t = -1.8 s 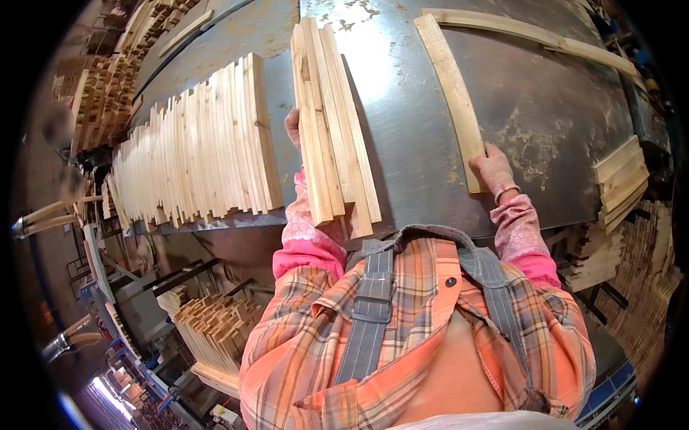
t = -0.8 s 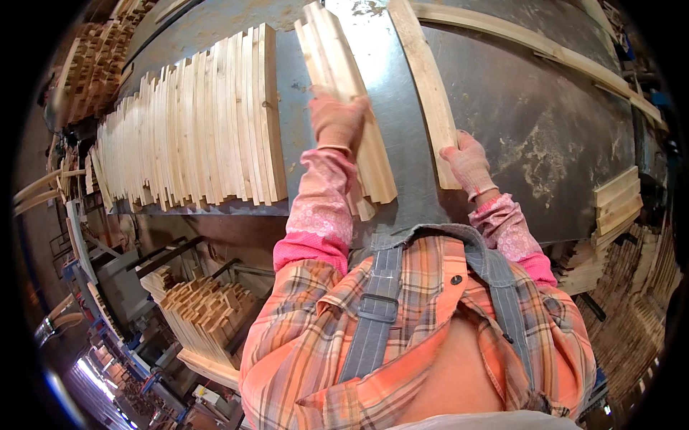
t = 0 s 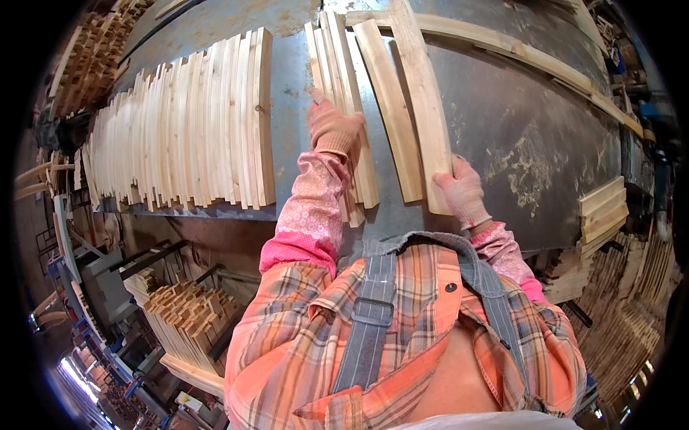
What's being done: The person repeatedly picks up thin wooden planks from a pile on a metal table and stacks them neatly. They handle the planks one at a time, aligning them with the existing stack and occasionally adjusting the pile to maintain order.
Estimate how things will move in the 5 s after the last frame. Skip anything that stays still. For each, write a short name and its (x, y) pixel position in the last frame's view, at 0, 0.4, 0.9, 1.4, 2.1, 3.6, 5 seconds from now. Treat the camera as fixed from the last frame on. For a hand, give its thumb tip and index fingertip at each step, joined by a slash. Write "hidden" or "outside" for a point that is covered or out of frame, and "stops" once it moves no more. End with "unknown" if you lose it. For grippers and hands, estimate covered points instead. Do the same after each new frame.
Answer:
bundle of pale wooden planks: (341, 113) (270, 118) (272, 125) hidden hidden hidden hidden
pale wooden plank: (425, 102) (313, 102) (298, 116) hidden hidden hidden hidden
tan wooden plank: (394, 107) (394, 107) (394, 105) (358, 171) (184, 339) hidden hidden
short pale wooden planks: hidden hidden hidden hidden hidden (315, 177) (509, 2)
left hand: (356, 116)/(304, 93) (288, 126)/(257, 106) (298, 137)/(266, 119) (343, 197)/(334, 184) (190, 333)/(189, 329) (199, 326)/(192, 302) (449, 96)/(444, 93)
right hand: (434, 172)/(436, 154) (324, 178)/(336, 158) (394, 157)/(418, 118) (407, 223)/(388, 199) (265, 342)/(241, 305) (316, 271)/(323, 252) (509, 34)/(500, 13)

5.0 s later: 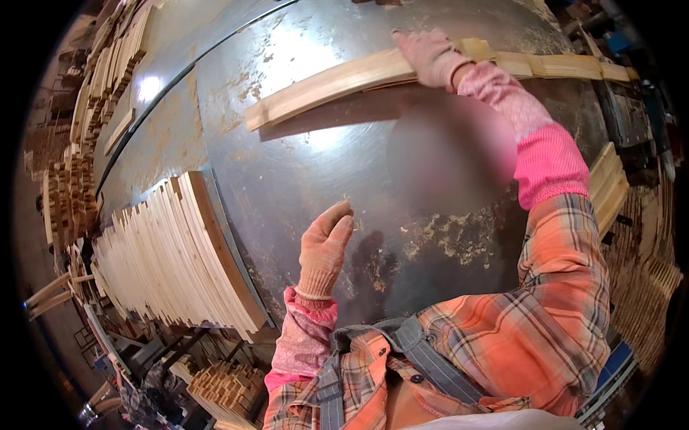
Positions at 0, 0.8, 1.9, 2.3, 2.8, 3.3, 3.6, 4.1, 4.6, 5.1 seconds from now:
short pale wooden planks: (361, 75) (280, 247) (421, 322) (568, 246) (597, 199) stops
wide bundle of wooden planks: hidden hidden hidden hidden (263, 131) (244, 146) (254, 145) (305, 245) (298, 243) (297, 245)
few pale wooden planks: hidden hidden hidden hidden (415, 69) (409, 89) (403, 104) (323, 244) hidden hidden
pair of pale wooden planks: hidden hidden hidden hidden hidden hidden hidden (413, 68) (377, 75) (354, 162)
left hand: (344, 220)/(345, 207) (290, 240)/(279, 237) (360, 271)/(372, 258) (313, 169)/(303, 147) (279, 166)/(277, 160) (240, 126)/(248, 137) (234, 138)/(240, 141) (310, 240)/(271, 242) (311, 245)/(270, 247) (311, 238)/(267, 244)
right hand: (420, 70)/(401, 45) (364, 109)/(353, 80) (430, 300)/(442, 258) (545, 261)/(546, 259) (571, 157)/(582, 139) (435, 98)/(401, 63) (446, 118)/(423, 78) (337, 272)/(337, 239) (372, 74)/(366, 66) (376, 198)/(376, 161)

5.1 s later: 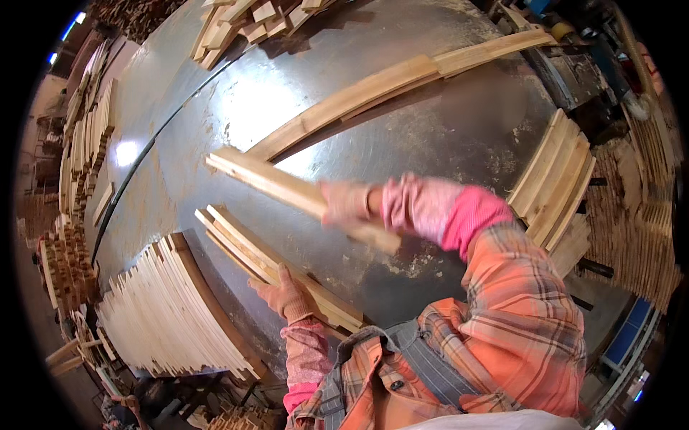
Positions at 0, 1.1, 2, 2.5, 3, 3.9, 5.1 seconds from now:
wide bundle of wooden planks: (274, 274) (284, 269) (290, 274) (289, 258) (289, 260) (287, 255) (296, 239)
pair of pale wooden planks: (301, 196) (302, 260) hidden hidden hidden hidden hidden
pair of long wooden planks: (344, 105) (332, 173) (313, 233) (300, 246) hidden hidden hidden
long pale wooden plank: hidden (420, 76) (365, 94) (335, 106) (306, 174) (299, 238) hidden
short flat wooden plank: hidden hidden hidden hidden (370, 101) (363, 154) (405, 145)
left hand: (285, 266)/(251, 278) (295, 263)/(251, 277) (293, 268)/(248, 281) (295, 264)/(251, 279) (293, 267)/(248, 280) (295, 264)/(250, 279) (302, 253)/(261, 263)
right hand: (329, 222)/(326, 191) (348, 177)/(343, 173) (339, 243)/(337, 239) (377, 92)/(361, 84) (343, 192)/(340, 172) (381, 169)/(382, 170) (374, 122)/(370, 110)

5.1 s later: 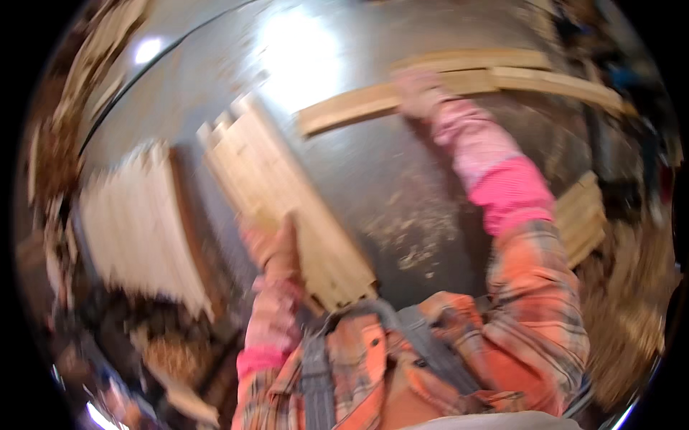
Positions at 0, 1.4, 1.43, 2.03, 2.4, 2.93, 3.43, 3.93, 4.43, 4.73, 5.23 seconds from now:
wide bundle of wooden planks: (285, 204) (261, 228) (261, 228) (261, 228) (261, 228) (261, 228) (261, 228) (261, 228) (261, 228) (261, 228) (228, 239)
brown-faced wooden plank: hidden (215, 273) (213, 274) (195, 283) (190, 290) (130, 345) (171, 429) (188, 429) (178, 424) (178, 424) hidden
left hand: (286, 221)/(239, 220) (204, 254)/(197, 238) (202, 255)/(196, 239) (184, 252)/(188, 242) (180, 279)/(181, 267) (145, 379)/(138, 362) (161, 403)/(157, 399) (182, 409)/(179, 411) (133, 350)/(126, 339) (165, 296)/(160, 279) (197, 262)/(198, 246)
right hand: (401, 105)/(401, 92) (276, 299)/(274, 274) (277, 301)/(274, 278) (260, 319)/(261, 314) (254, 332)/(254, 324) (198, 340)/(194, 333) (150, 363)/(138, 362) (199, 337)/(195, 321) (255, 268)/(264, 246) (299, 196)/(313, 176) (291, 202)/(287, 162)

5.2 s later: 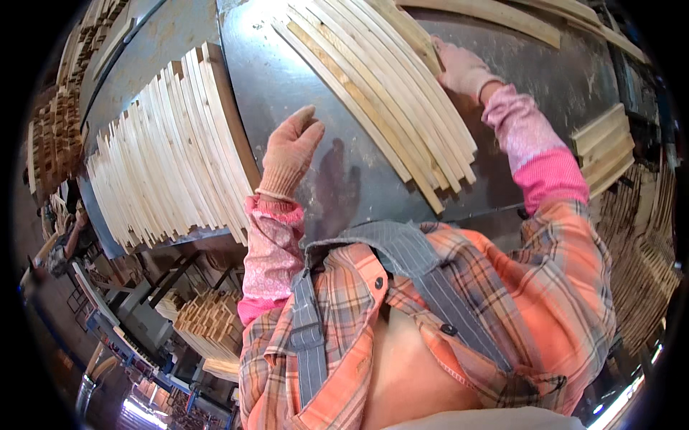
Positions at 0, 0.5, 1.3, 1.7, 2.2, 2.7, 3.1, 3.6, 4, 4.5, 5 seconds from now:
long row of wooden planks: (167, 159) (167, 159) (167, 159) (167, 159) (167, 159) (167, 159) (167, 159) (155, 185) (137, 193) (125, 188) (135, 181)
wide bundle of wooden planks: (382, 95) (386, 84) (266, 105) (284, 138) (288, 158) (303, 157) (274, 132) (223, 152) (164, 177) hidden hidden
left hand: (320, 126)/(313, 112) (330, 91)/(330, 94) (184, 46)/(178, 15) (268, 133)/(236, 102) (258, 171)/(253, 139) (279, 159)/(271, 149) (290, 177)/(274, 155) (280, 169)/(264, 147) (227, 180)/(202, 168) (185, 186)/(165, 180) (251, 26)/(227, 0)
right hand: (441, 76)/(437, 37) (445, 88)/(432, 79) outside (375, 95)/(377, 50) (341, 122)/(350, 106) (354, 107)/(357, 92) (344, 93)/(355, 95) (300, 103)/(317, 94) (209, 147)/(229, 134) (170, 170)/(181, 154) (369, 36)/(383, 17)

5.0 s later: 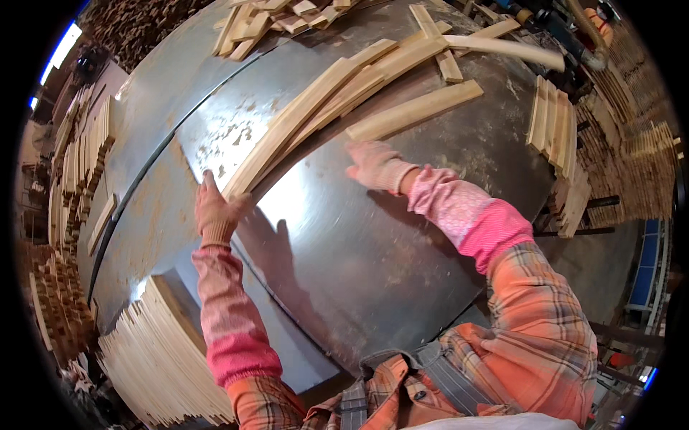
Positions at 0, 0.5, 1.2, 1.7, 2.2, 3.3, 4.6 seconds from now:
short flat wooden plank: (416, 111) (418, 120) (376, 131) (363, 233) hidden hidden hidden
pair of tan wooden planks: (285, 124) (316, 72) (327, 152) (327, 269) (344, 257) (329, 240) (272, 266)
small bunch of wooden planks: (355, 88) (355, 88) (335, 130) (336, 221) (349, 193) (341, 188) (282, 229)
left hand: (242, 197)/(207, 172) (286, 150)/(272, 132) (327, 191)/(331, 190) (340, 292)/(343, 287) (363, 268)/(365, 265) (363, 250)/(303, 245) (316, 264)/(298, 264)
right hand: (352, 173)/(353, 150) (416, 136)/(413, 121) (354, 137)/(373, 128) (362, 249)/(372, 224) (368, 242)/(372, 223) (365, 233)/(365, 213) (326, 313)/(329, 286)

